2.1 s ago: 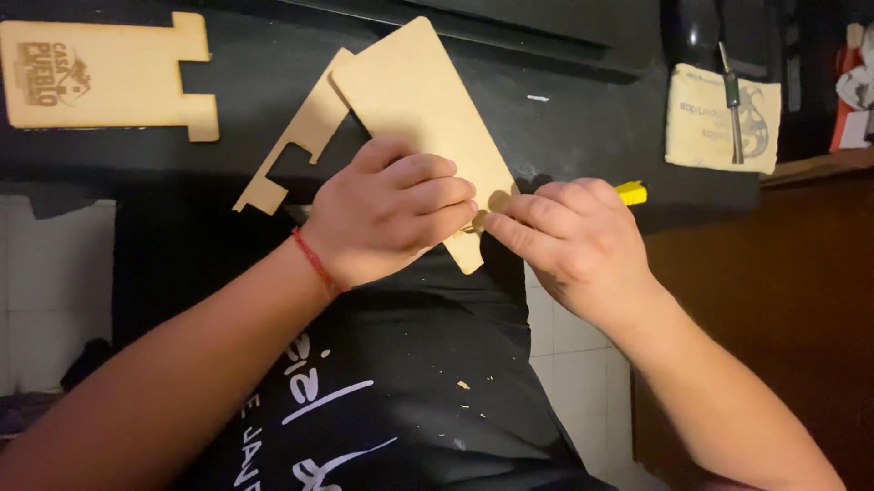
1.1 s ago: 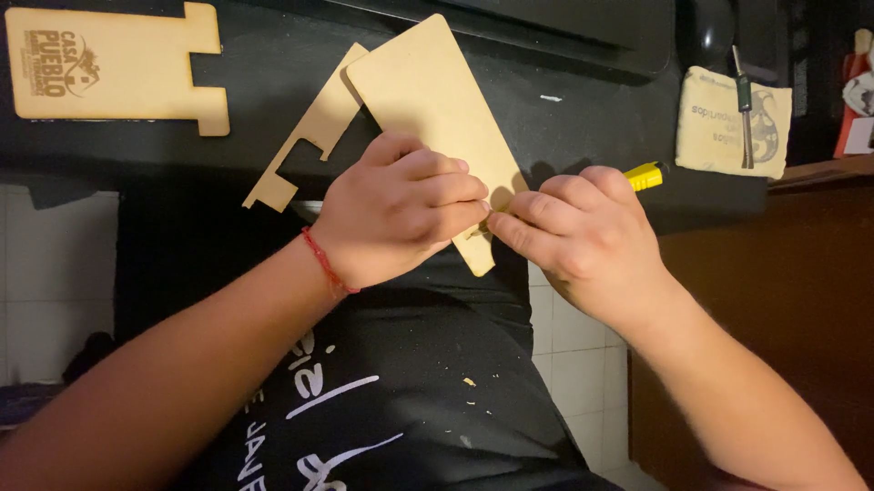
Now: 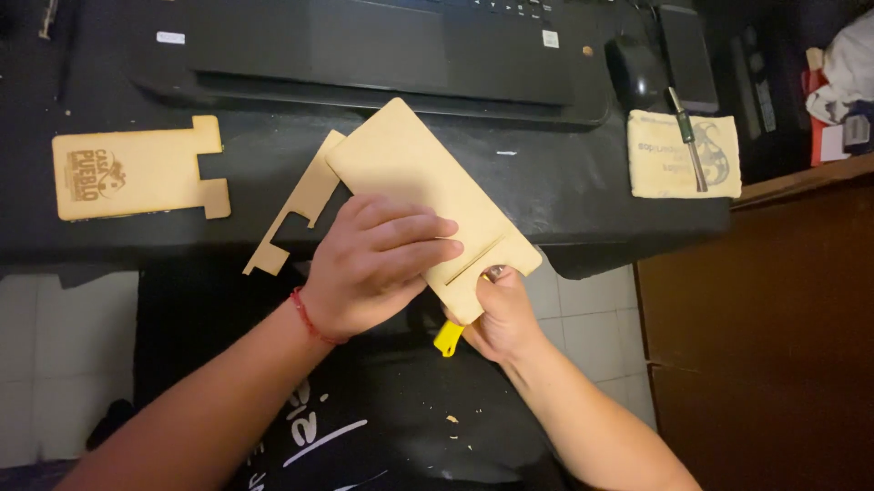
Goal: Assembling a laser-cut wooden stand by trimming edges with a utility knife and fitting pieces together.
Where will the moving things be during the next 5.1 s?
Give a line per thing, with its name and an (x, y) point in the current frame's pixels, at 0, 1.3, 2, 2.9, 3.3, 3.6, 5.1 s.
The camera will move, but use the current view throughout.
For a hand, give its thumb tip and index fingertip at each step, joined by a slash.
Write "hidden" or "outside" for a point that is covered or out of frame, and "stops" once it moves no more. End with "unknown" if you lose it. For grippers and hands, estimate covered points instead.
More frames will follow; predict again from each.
long wooden panel with slot: (434, 205) (424, 233) (416, 282) (301, 384) (308, 387) (305, 386) (310, 376)
yellow utility knife: (453, 331) (621, 203) (525, 401) (413, 441) (463, 416) (465, 412) (463, 408)
left hand: (432, 256)/(455, 248) (448, 264)/(454, 278) (360, 378)/(244, 345) (275, 462)/(364, 331) (277, 489)/(366, 320) outside/(358, 306) (280, 447)/(367, 316)
right hand: (449, 275)/(449, 247) (591, 211)/(599, 179) (492, 398)/(501, 399) (459, 442)/(413, 414) (462, 441)/(412, 405) (460, 430)/(415, 400) (469, 422)/(410, 398)

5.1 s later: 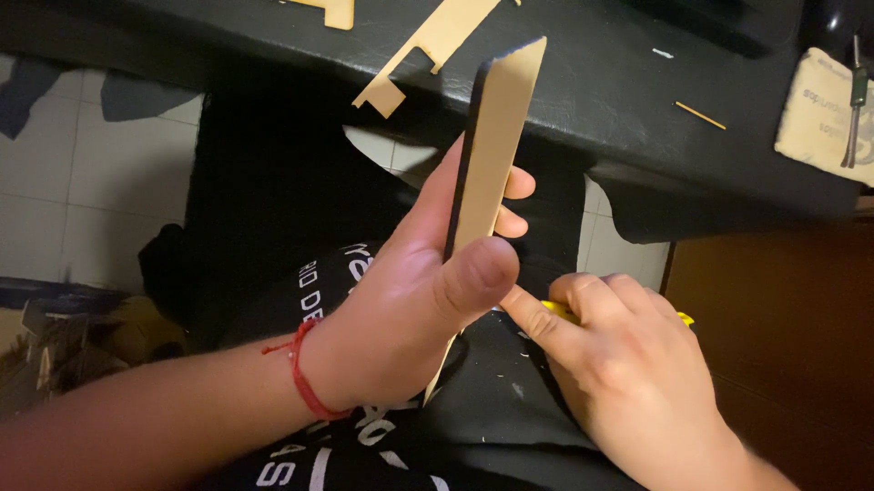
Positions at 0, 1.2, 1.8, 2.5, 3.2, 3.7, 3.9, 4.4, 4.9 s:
long wooden panel with slot: (481, 205) (486, 212) (486, 206) (479, 201) (476, 197) (210, 234) (213, 241) outside outside
short engraved wooden panel with tabs: (325, 10) (325, 10) (325, 10) (325, 10) (325, 10) (325, 10) (325, 10) outside outside
yellow utility knife: (563, 312) hidden (569, 304) (575, 300) (578, 300) (625, 66) (666, 63) stops
left hand: (496, 249)/(525, 169) (493, 255)/(534, 186) (495, 259)/(534, 194) (490, 242)/(529, 191) (476, 235)/(516, 179) outside/(366, 155) (232, 244)/(345, 155) (71, 232)/(170, 243) outside/(18, 106)
right hand: (551, 332)/(499, 291) (556, 344)/(498, 302) (553, 328)/(501, 295) (543, 316)/(498, 284) (546, 312)/(508, 281) (590, 79)/(577, 41) (473, 39)/outside (300, 33)/outside outside

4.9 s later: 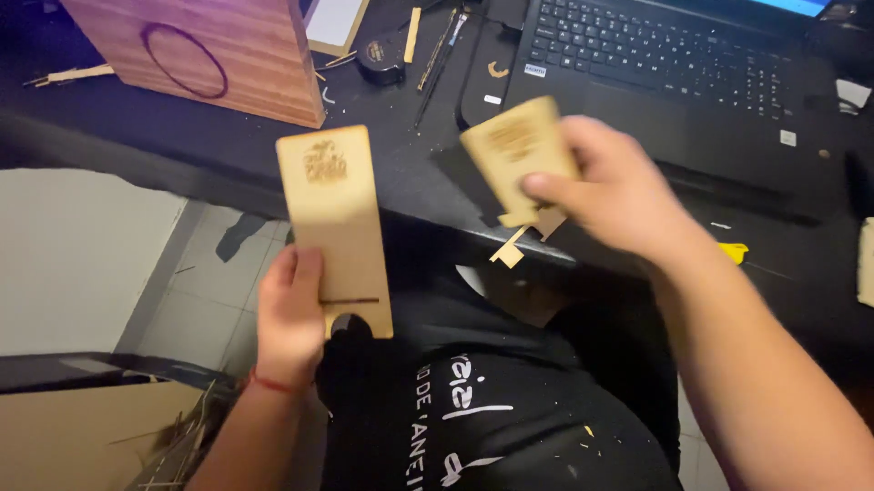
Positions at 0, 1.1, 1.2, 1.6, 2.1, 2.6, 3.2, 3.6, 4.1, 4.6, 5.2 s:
long wooden panel with slot: (336, 232) (443, 196) stops
short engraved wooden panel with tabs: (523, 158) (707, 294) (686, 278) (665, 330) (617, 409) (618, 415) (623, 414) (622, 413) (618, 403) (616, 398) (618, 414)
yellow utility knife: (729, 252) (729, 252) (729, 252) (677, 226) (719, 400) (682, 412) (654, 388) (656, 393) (658, 405) (666, 426) (644, 383)
left hand: (307, 244)/(322, 261) (698, 311)/(717, 284) (707, 296)/(713, 267) (652, 317)/(628, 285) (652, 319)/(607, 357) (635, 320)/(598, 356) (627, 312)/(604, 353) (626, 310)/(615, 352) (623, 305)/(577, 341) (617, 300)/(593, 344) (620, 310)/(601, 353)
right hand: (526, 179)/(541, 160) (690, 303)/(611, 262) (656, 290)/(649, 275) (695, 243)/(692, 227) (734, 418)/(684, 364) outside/(648, 386) outside/(630, 367) outside/(631, 377) outside/(635, 395) outside/(652, 432) outside/(619, 362)

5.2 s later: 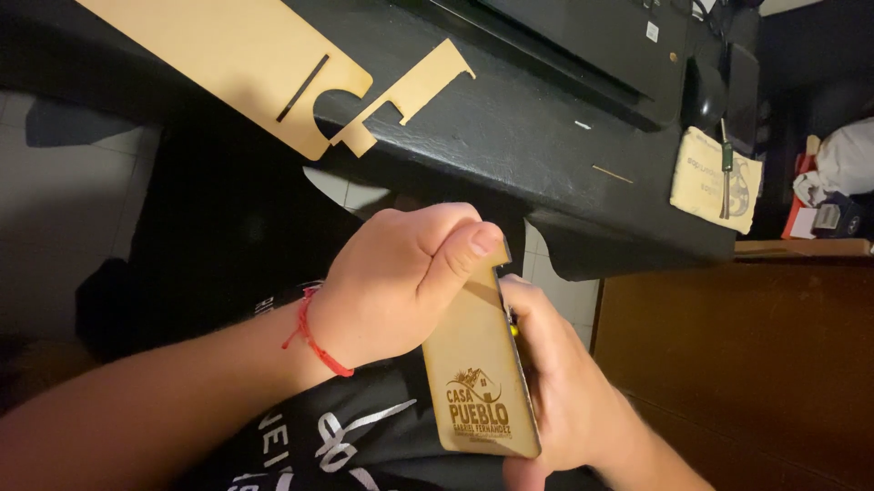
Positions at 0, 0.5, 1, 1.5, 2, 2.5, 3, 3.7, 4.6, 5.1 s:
short engraved wooden panel with tabs: (477, 355) (473, 352) (473, 341) (473, 340) (472, 331) (472, 329) (473, 335) (475, 332) (453, 252) (488, 234)
yellow utility knife: (512, 325) (503, 325) (512, 346) (517, 353) (528, 367) (534, 380) (560, 401) (558, 285) (630, 403) (593, 415)
left hand: (487, 227)/(461, 278) (481, 226)/(466, 273) (479, 221)/(454, 270) (479, 220)/(460, 269) (472, 208)/(462, 261) (471, 207)/(456, 262) (477, 218)/(463, 269) (484, 223)/(429, 266) (478, 132)/(403, 191) (457, 145)/(428, 193)
right hand: (539, 483)/(479, 288) (533, 485)/(474, 290) (531, 476)/(481, 325) (533, 466)/(492, 342) (527, 446)/(495, 363) (524, 449)/(504, 373) (561, 431)/(538, 403) (503, 290)/(496, 262) (566, 411)/(568, 441) (507, 426)/(458, 397)

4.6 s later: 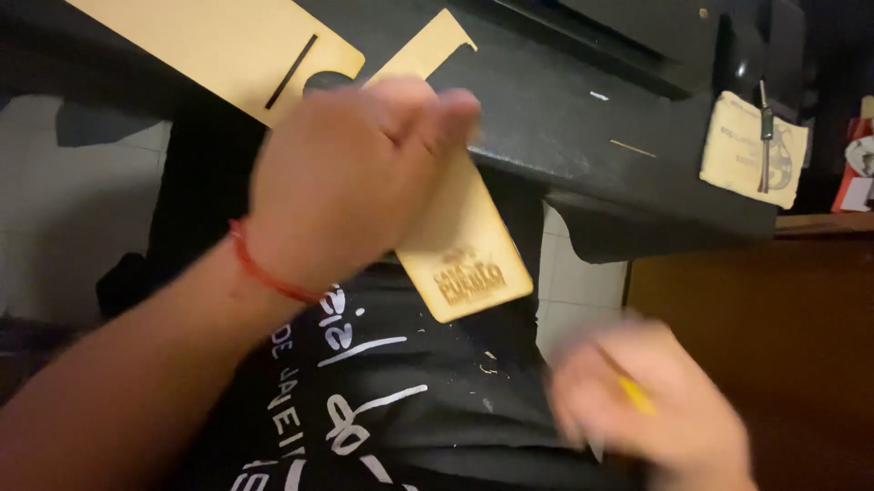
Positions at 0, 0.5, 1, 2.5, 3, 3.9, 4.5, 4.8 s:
short engraved wooden panel with tabs: (451, 232) (481, 211) (584, 258) (449, 342) (507, 327) (496, 277) (529, 251) (513, 233)
yellow utility knife: (631, 390) (551, 380) (681, 314) (645, 290) (561, 340) (623, 300) (658, 278) (595, 367)
left hand: (471, 102)/(398, 170) (442, 115)/(416, 169) (530, 241)/(558, 209) (529, 255)/(513, 303) (494, 206)/(472, 260) (441, 165)/(440, 219) (487, 188)/(498, 199) (441, 156)/(459, 168)
right hand: (569, 397)/(575, 428) (512, 410)/(463, 381) (624, 288)/(608, 269) (640, 292)/(642, 282) (552, 350)/(558, 323) (567, 394)/(562, 389) (608, 250)/(592, 245) (522, 358)/(561, 277)

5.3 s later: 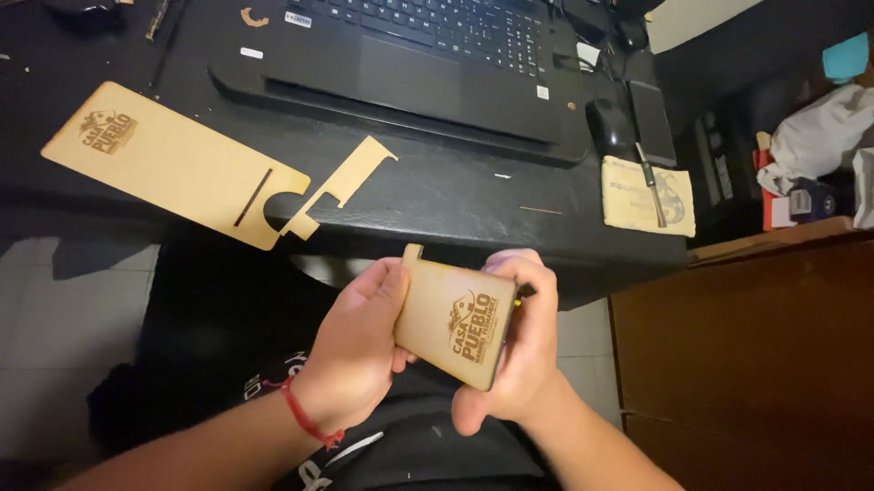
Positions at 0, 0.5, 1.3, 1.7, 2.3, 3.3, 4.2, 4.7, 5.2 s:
short engraved wooden panel with tabs: (452, 316) (454, 323) (447, 315) (449, 315) (449, 314) (456, 331) (454, 292) (468, 299) (388, 286)
yellow utility knife: (519, 297) (525, 302) (505, 341) (512, 358) (508, 377) (528, 406) (538, 330) (546, 357) (510, 181)
left hand: (397, 263)/(421, 291) (394, 268)/(421, 297) (380, 262)/(406, 290) (380, 263)/(406, 282) (379, 264)/(406, 277) (388, 274)/(411, 288) (378, 293)/(391, 295) (395, 283)/(422, 317) (328, 286)/(337, 314)
right hand: (469, 430)/(496, 273) (466, 439)/(490, 288) (465, 406)/(474, 327) (459, 408)/(487, 334) (467, 407)/(469, 339) (481, 430)/(490, 339) (516, 311)/(505, 301) (540, 334)/(527, 369) (501, 204)/(513, 183)

